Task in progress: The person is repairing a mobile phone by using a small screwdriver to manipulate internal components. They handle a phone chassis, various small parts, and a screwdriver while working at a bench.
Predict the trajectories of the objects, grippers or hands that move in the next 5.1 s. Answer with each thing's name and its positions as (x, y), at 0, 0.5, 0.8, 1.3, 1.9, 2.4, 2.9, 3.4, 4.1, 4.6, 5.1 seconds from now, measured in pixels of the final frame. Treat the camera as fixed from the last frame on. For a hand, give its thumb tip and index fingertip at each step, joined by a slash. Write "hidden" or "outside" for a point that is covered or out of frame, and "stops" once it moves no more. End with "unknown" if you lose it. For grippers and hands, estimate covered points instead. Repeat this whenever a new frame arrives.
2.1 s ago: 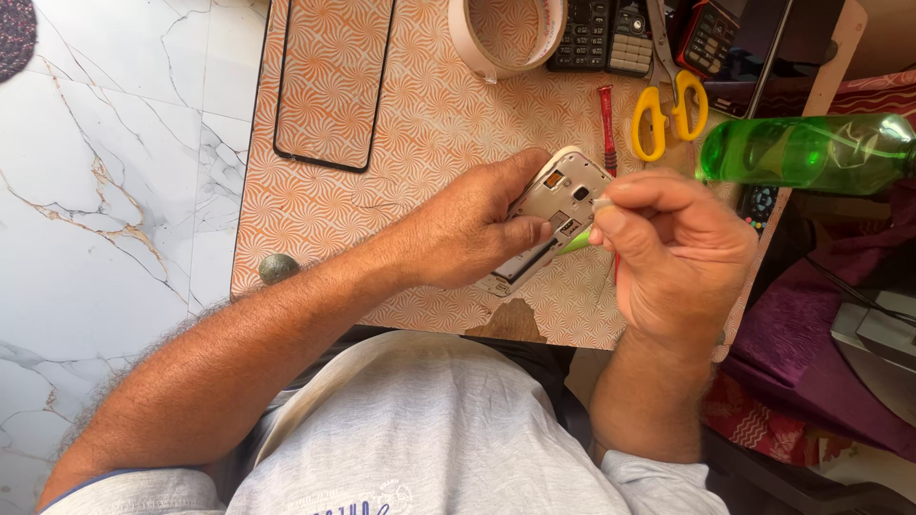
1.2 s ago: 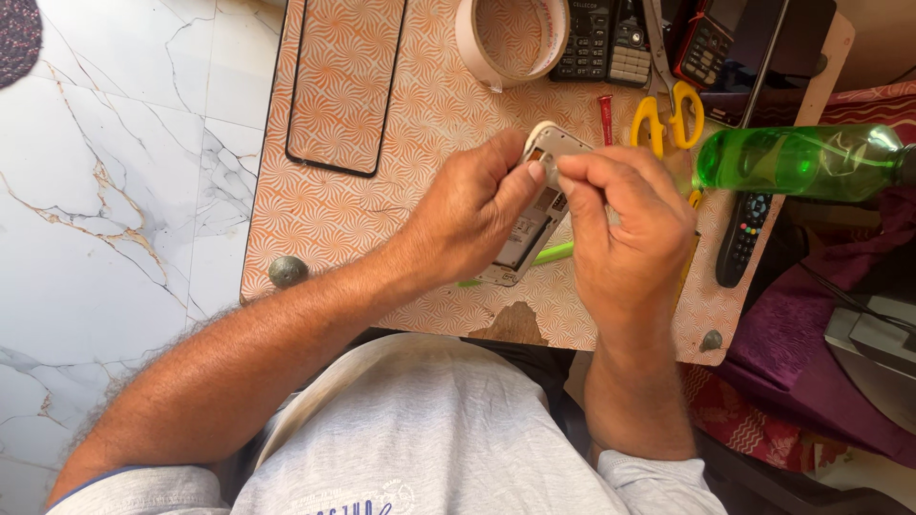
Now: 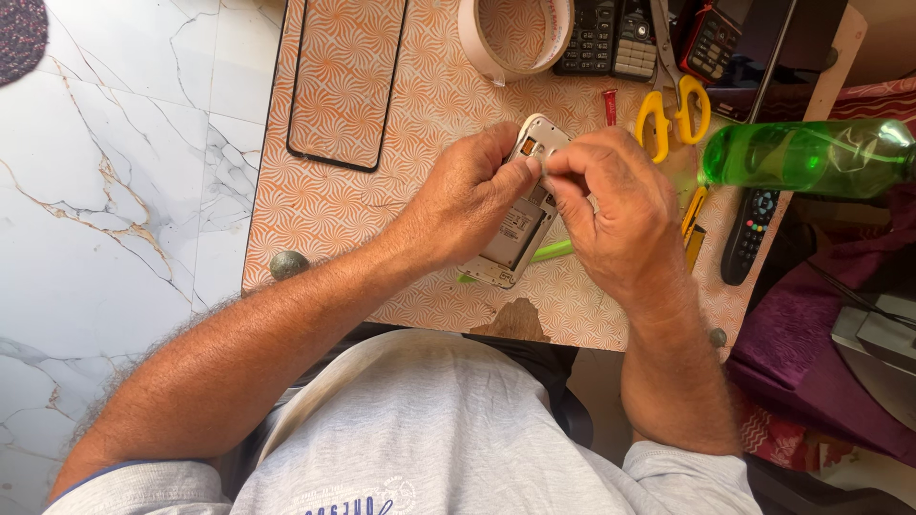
white phone chassis: (521, 203) (526, 209) (531, 213) (529, 215) (537, 220) (540, 217) (542, 218) stops
small white phone part: (542, 163) (577, 172) (599, 159) (593, 168) (564, 172) (561, 175) (546, 173) (547, 174) (547, 173) (547, 175) hidden
left hand: (534, 160)/(534, 172) (525, 173)/(542, 172) (531, 178)/(538, 184) (531, 180)/(538, 185) (532, 194)/(548, 190) (531, 192)/(541, 181) (536, 191)/(534, 179) (535, 191)/(535, 179) (539, 190)/(548, 171) (536, 189)/(545, 175) (534, 199)/(553, 180)
right hand: (541, 174)/(556, 161) (582, 175)/(592, 157) (603, 178)/(610, 146) (601, 176)/(607, 156) (567, 175)/(577, 164) (562, 189)/(572, 164) (553, 178)/(558, 161) (553, 178)/(557, 158) (553, 175)/(561, 165) (552, 180)/(559, 168) (570, 161)/(561, 139)

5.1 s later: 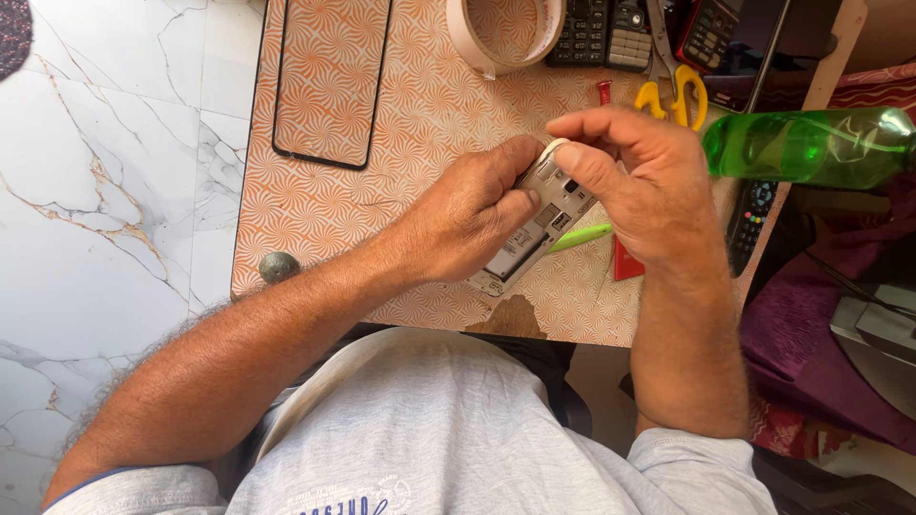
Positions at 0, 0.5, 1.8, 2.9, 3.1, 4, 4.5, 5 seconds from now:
left hand: (528, 193)/(548, 174) (539, 172)/(549, 195) (544, 174)/(548, 195) (545, 188)/(530, 200) (548, 190)/(530, 202) (534, 181)/(549, 188) (523, 191)/(546, 192) (550, 175)/(542, 195)
right hand: (564, 154)/(555, 130) (566, 157)/(559, 143) (565, 178)/(558, 150) (557, 173)/(556, 154) (558, 175)/(555, 156) (564, 169)/(557, 152) (576, 168)/(559, 151) (560, 167)/(554, 154)

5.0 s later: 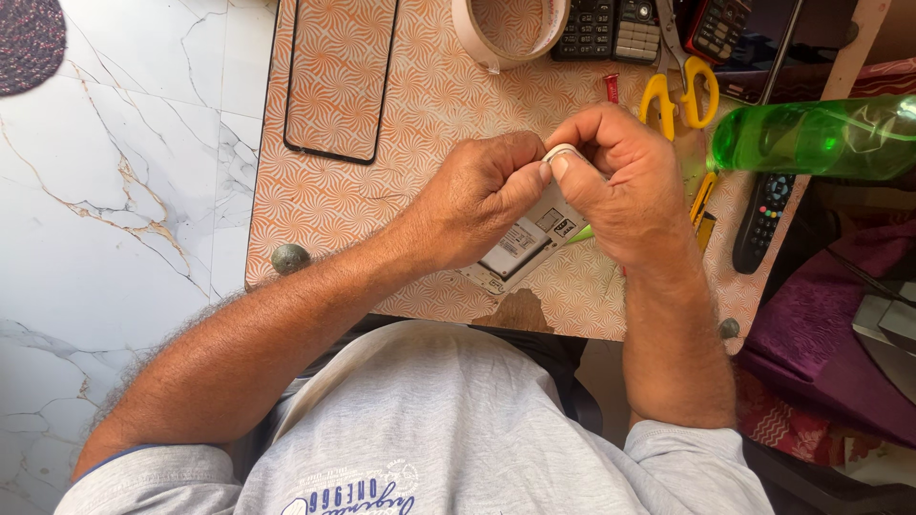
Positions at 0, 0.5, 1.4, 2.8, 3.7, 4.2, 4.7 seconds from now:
white phone chassis: (538, 222) (545, 223) (551, 215) (562, 163) (554, 176) stops
left hand: (551, 168)/(543, 188) (549, 171)/(533, 190) (550, 174)/(547, 182) (559, 120)/(557, 115) (543, 118)/(564, 110) (537, 124)/(557, 117) (535, 131)/(576, 114)
right hand: (561, 160)/(555, 147) (561, 163)/(557, 148) (564, 172)/(564, 142) (571, 113)/(583, 93) (599, 104)/(593, 75) (577, 113)/(578, 80) (607, 103)/(591, 73)

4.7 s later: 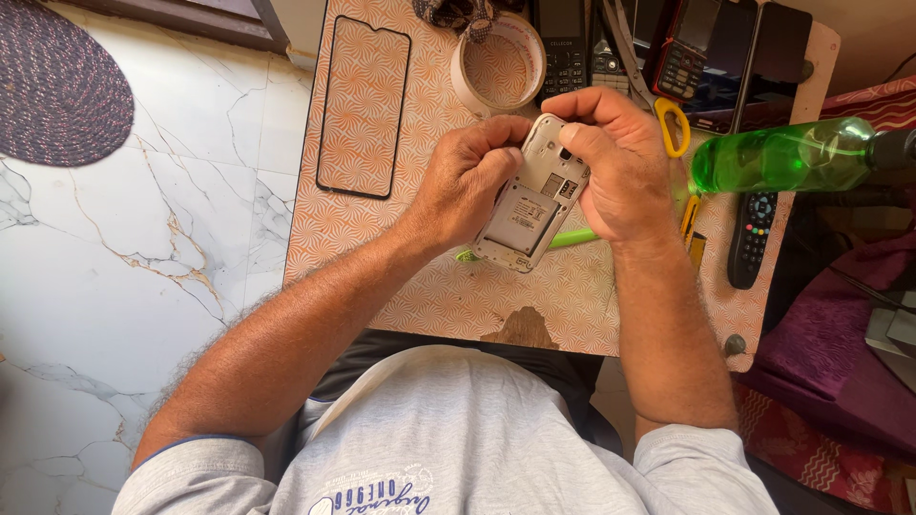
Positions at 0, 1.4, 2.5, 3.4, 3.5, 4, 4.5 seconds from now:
white phone chassis: (532, 195) (529, 185) (508, 120) (625, 139) (612, 178) (596, 197) (605, 202)
green toothbrush: (560, 240) (560, 240) (535, 216) (490, 100) stops
red screwdriver: (596, 134) (596, 134) (596, 134) (596, 134) (614, 156) (636, 162) (748, 206)
left hand: (511, 157)/(546, 143) (524, 135)/(526, 148) (407, 56)/(423, 94) (506, 88)/(515, 63) (552, 137)/(555, 124) (552, 167)/(535, 163) (466, 146)/(470, 131)
right hand: (569, 132)/(553, 109) (576, 130)/(562, 119) (525, 224)/(529, 213) (560, 148)/(558, 144) (587, 160)/(595, 151) (619, 172)/(636, 154) (729, 207)/(754, 201)

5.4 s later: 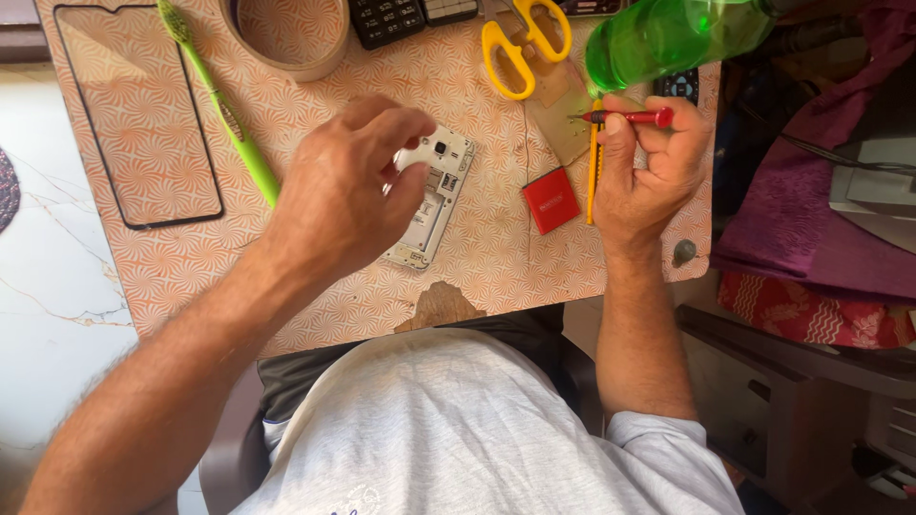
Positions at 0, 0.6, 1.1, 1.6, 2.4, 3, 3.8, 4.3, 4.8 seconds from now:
red screwdriver: (620, 117) (620, 122) (617, 123) (618, 132) (593, 144) (544, 192) (629, 137) (630, 138) (622, 134)
left hand: (422, 168)/(428, 132) (445, 168)/(445, 152) (434, 166)/(431, 147) (448, 171)/(445, 156) (455, 231)/(451, 163) (453, 230)/(450, 153) (427, 165)/(417, 128) (428, 169)/(425, 134) (442, 179)/(442, 154)
right hand: (615, 115)/(650, 104) (634, 117)/(669, 117) (632, 117)/(665, 114) (636, 126)/(672, 125) (565, 148)/(588, 119) (534, 225)/(563, 189) (638, 127)/(686, 120) (639, 126)/(689, 122) (632, 124)/(677, 120)

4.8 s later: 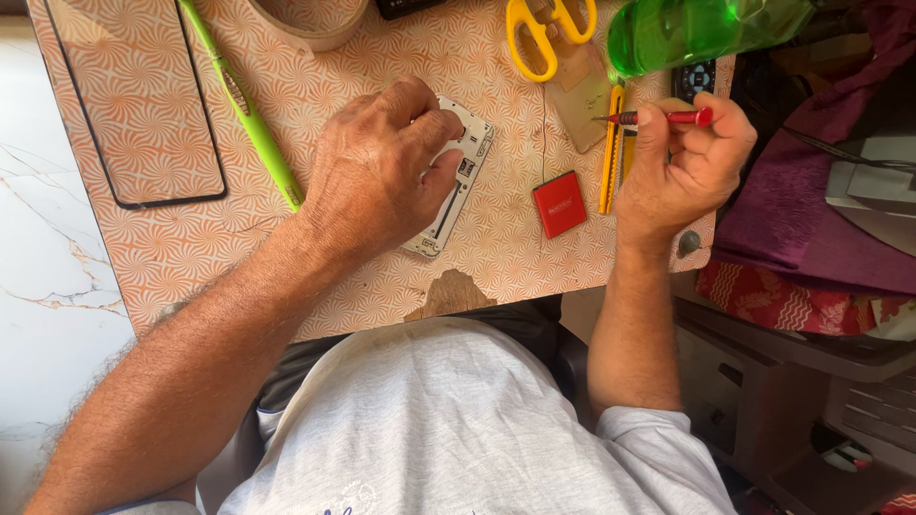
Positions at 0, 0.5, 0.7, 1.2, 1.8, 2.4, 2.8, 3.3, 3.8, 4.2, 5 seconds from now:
red screwdriver: (651, 117) (682, 129) (690, 141) (673, 150) (676, 149) (640, 153) (653, 147) (630, 151) (630, 152) (625, 153) (632, 139)
yellow utility knife: (611, 150) (611, 150) (611, 150) (605, 176) (601, 170) (601, 163) (610, 163) stops
translucent phone back cover: (580, 102) (580, 102) (586, 104) (577, 122) (571, 115) (558, 114) stops
left hand: (452, 159)/(453, 133) (523, 206)/(516, 128) (556, 211)/(544, 121) (545, 173)/(538, 129) (525, 169)/(522, 159) (520, 191)/(513, 142) (521, 191)/(514, 139) (481, 168)/(468, 119) (459, 150)/(470, 115) (457, 151)/(470, 120) (458, 152)/(466, 124)
right hand: (650, 106)/(698, 104) (687, 113)/(738, 116) (719, 135)/(750, 120) (711, 146)/(729, 124) (680, 147)/(726, 141) (634, 146)/(682, 137) (658, 137)/(706, 129) (627, 146)/(677, 132) (628, 149)/(679, 139) (625, 146)/(674, 136) (634, 134)/(682, 124)

